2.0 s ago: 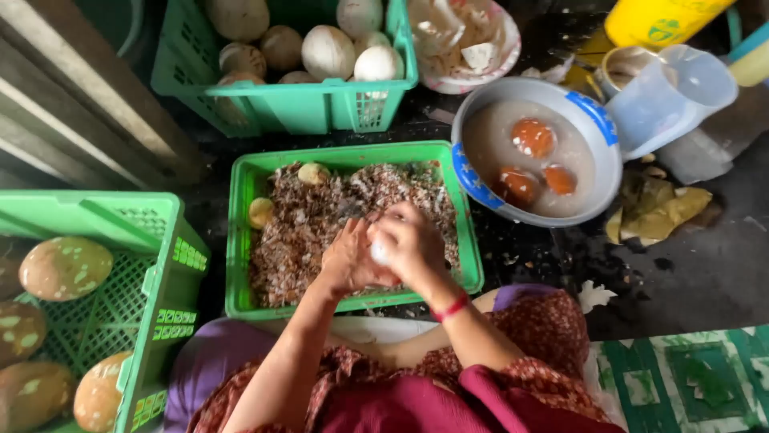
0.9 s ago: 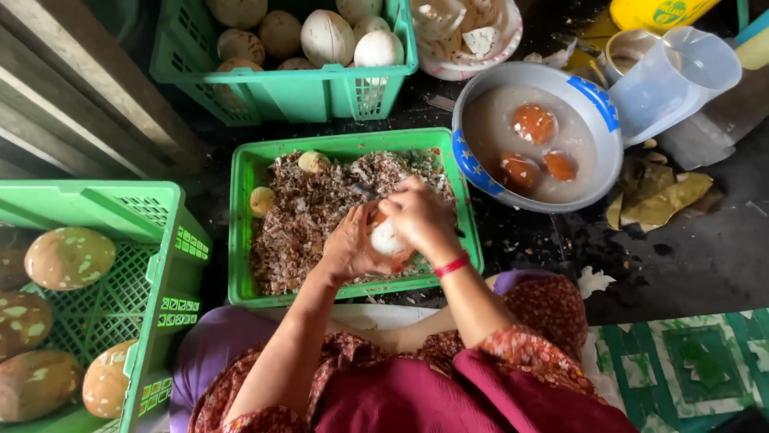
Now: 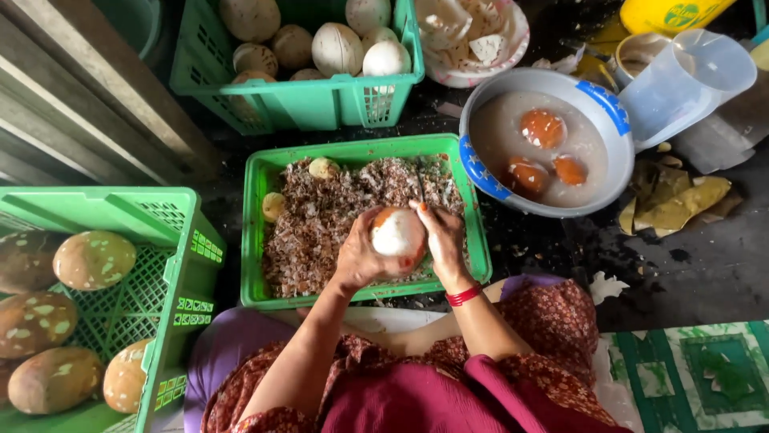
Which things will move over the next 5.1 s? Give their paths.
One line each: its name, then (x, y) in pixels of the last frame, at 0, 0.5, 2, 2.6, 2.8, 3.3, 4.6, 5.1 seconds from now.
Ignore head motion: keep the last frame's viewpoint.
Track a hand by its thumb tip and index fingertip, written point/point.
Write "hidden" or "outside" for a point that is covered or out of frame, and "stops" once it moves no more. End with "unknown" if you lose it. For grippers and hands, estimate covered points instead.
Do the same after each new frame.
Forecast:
partly peeled white coconut: (398, 237) (398, 238) (392, 232) (394, 233) (390, 239) (388, 220) (391, 230) (370, 234)
black-handled peeler: hidden hidden (396, 193) (395, 198) (395, 199) (359, 222) (363, 192) (410, 192)
left hand: (419, 261)/(382, 205) (410, 276)/(387, 188) (413, 267)/(388, 198) (413, 260)/(390, 195) (396, 258)/(389, 199) (365, 218)/(381, 193) (406, 264)/(383, 202) (396, 248)/(334, 213)
right hand: (417, 200)/(408, 202) (421, 201)/(413, 208) (394, 199)/(399, 225) (396, 206)/(398, 216) (387, 209)/(392, 218) (375, 220)/(383, 224) (382, 212)/(388, 217) (408, 195)/(398, 195)

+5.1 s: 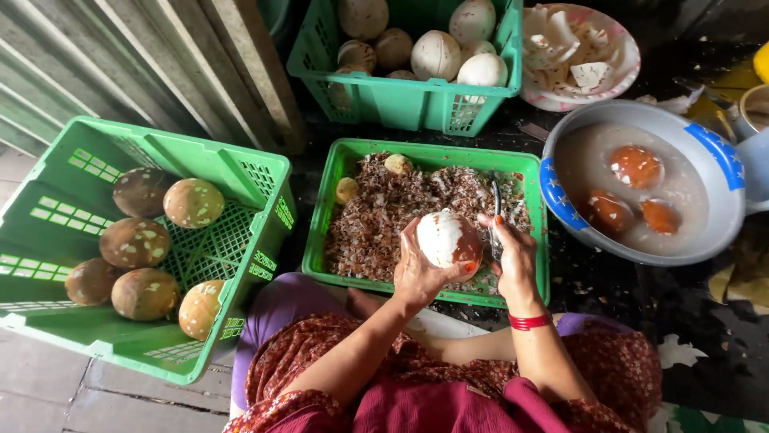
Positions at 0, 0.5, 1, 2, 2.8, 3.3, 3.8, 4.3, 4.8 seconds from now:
partly peeled white coconut: (448, 242) (457, 247) (451, 246) (464, 247) (454, 241) (465, 240) (460, 230) (460, 246) (466, 240)
black-handled peeler: (496, 210) (492, 218) (452, 233) (492, 200) (452, 229) (490, 195) (478, 194) (484, 198) (490, 202)
left hand: (473, 261)/(416, 214) (470, 286)/(453, 213) (471, 276)/(459, 213) (484, 282)/(454, 210) (477, 279)/(462, 211) (480, 282)/(465, 214) (459, 230)/(457, 210) (466, 261)/(458, 204) (475, 278)/(453, 205)
right hand: (494, 212)/(483, 211) (492, 222)/(490, 227) (453, 239)/(452, 240) (483, 214)/(479, 221) (469, 238)/(466, 236) (479, 216)/(475, 220) (465, 222)/(466, 223) (468, 214)/(471, 216) (491, 206)/(484, 216)

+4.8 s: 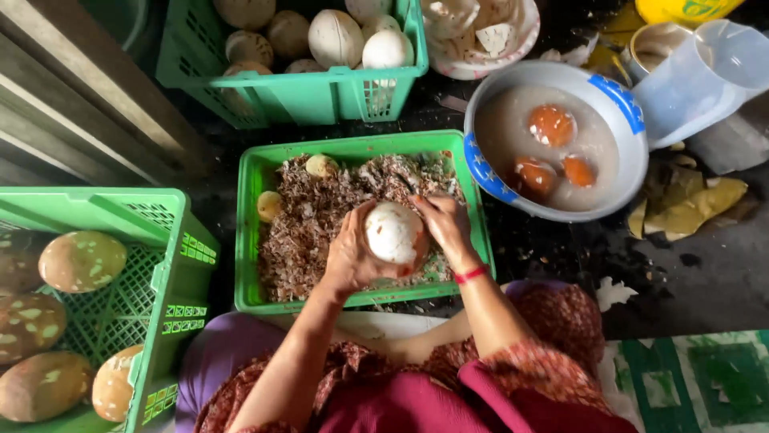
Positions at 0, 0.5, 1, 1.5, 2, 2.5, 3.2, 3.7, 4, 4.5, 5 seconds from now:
partly peeled white coconut: (394, 236) (396, 242) (398, 244) (390, 244) (397, 236) (396, 240) (397, 237) (401, 245) (407, 235) (416, 240) (408, 248)
black-handled peeler: (412, 189) (418, 191) (412, 195) (391, 217) (411, 196) (380, 218) (374, 203) (368, 199) (417, 188) (417, 199) (416, 211)
left hand: (410, 274)/(375, 200) (417, 272)/(376, 212) (410, 274)/(399, 212) (393, 258)/(398, 203) (394, 247)/(389, 194) (401, 253)/(392, 209) (403, 259)/(395, 209) (412, 270)/(391, 206) (417, 252)/(386, 199) (424, 272)/(408, 205) (418, 264)/(402, 197)
right hand: (412, 195)/(409, 206) (422, 202)/(409, 202) (406, 208)/(401, 213) (404, 228)/(397, 222) (412, 206)/(413, 219) (395, 227)/(397, 227) (391, 212)/(398, 214) (383, 207)/(398, 201) (420, 208)/(415, 206) (441, 216)/(433, 213) (424, 205)/(416, 209)

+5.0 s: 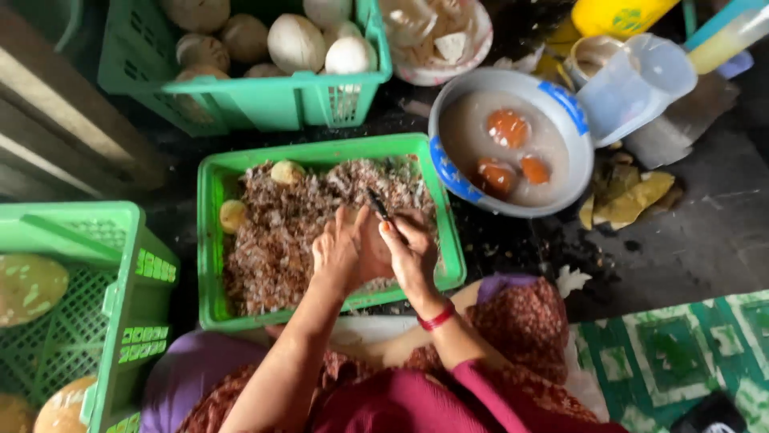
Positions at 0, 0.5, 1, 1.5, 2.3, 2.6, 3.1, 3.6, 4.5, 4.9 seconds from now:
partly peeled white coconut: (374, 248) (376, 230) (368, 224) (375, 238) (367, 242) (377, 243) (374, 234) (363, 233) (371, 223) (369, 227)
black-handled peeler: (381, 209) (392, 184) (378, 181) (383, 189) (363, 194) (395, 210) (385, 181) (366, 199) (372, 164) (398, 197)
left hand: (384, 263)/(366, 197) (395, 269)/(367, 204) (390, 259)/(366, 195) (387, 266)/(365, 203) (383, 266)/(365, 200) (373, 277)/(370, 205) (392, 262)/(366, 199) (392, 259)/(364, 197) (389, 254)/(364, 195) (376, 253)/(355, 182)
right hand: (388, 204)/(381, 208) (389, 201)/(383, 206) (372, 204)/(373, 215) (379, 203)/(380, 216) (374, 204)/(370, 213) (403, 219)/(393, 226) (384, 192)/(376, 200) (378, 208)/(376, 213) (374, 185)/(376, 198) (391, 211)/(385, 220)

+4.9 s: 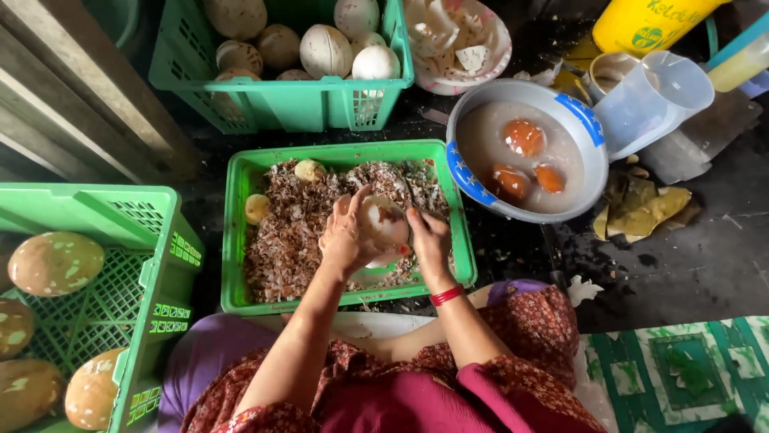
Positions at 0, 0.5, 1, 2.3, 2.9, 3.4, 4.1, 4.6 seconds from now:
partly peeled white coconut: (382, 229) (375, 228) (378, 229) (358, 233) (367, 231) (359, 237) (352, 230) (367, 227)
black-handled peeler: (411, 201) (370, 192) (382, 172) (350, 200) (390, 200) (345, 229) (336, 209) (380, 179)
left hand: (387, 253)/(371, 186) (391, 252)/(366, 191) (392, 248)/(368, 193) (383, 250)/(361, 195) (381, 256)/(360, 199) (376, 249)/(350, 203) (378, 249)/(349, 217) (388, 259)/(354, 204)
right hand: (404, 214)/(397, 222) (378, 203)/(382, 209) (380, 189)/(381, 202) (366, 207)/(366, 211) (391, 208)/(381, 214) (361, 231)/(360, 224) (353, 229)/(357, 226) (370, 202)/(375, 204)

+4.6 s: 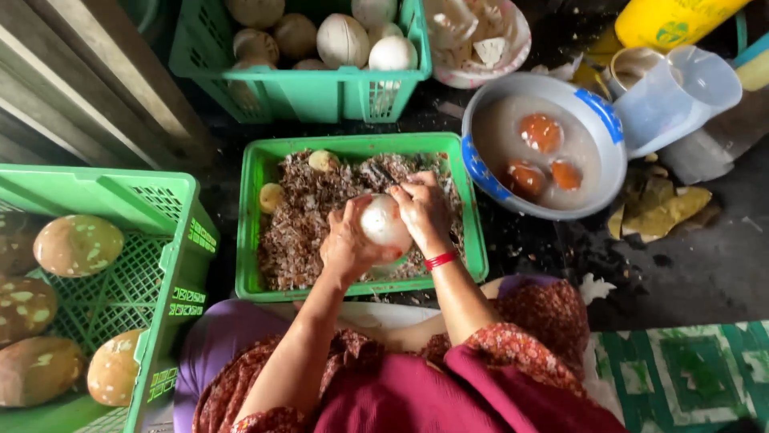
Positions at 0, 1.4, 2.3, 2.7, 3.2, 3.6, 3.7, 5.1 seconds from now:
partly peeled white coconut: (384, 226) (387, 242) (387, 230) (383, 233) (389, 238) (390, 238) (388, 238) (395, 239)
black-handled peeler: (398, 179) (416, 197) (388, 197) (364, 208) (385, 187) (385, 181) (378, 185) (406, 200)
left hand: (404, 258)/(372, 204) (397, 233)/(366, 216) (404, 257)/(389, 195) (414, 264)/(391, 198) (412, 261)/(383, 197) (407, 267)/(383, 200) (403, 265)/(382, 201) (411, 268)/(387, 202)
right hand: (387, 202)/(392, 204) (416, 207)/(411, 217) (400, 215)/(393, 213) (389, 216)/(388, 220) (387, 198)/(387, 204) (385, 192)/(390, 201) (378, 202)/(386, 201) (408, 211)/(407, 216)

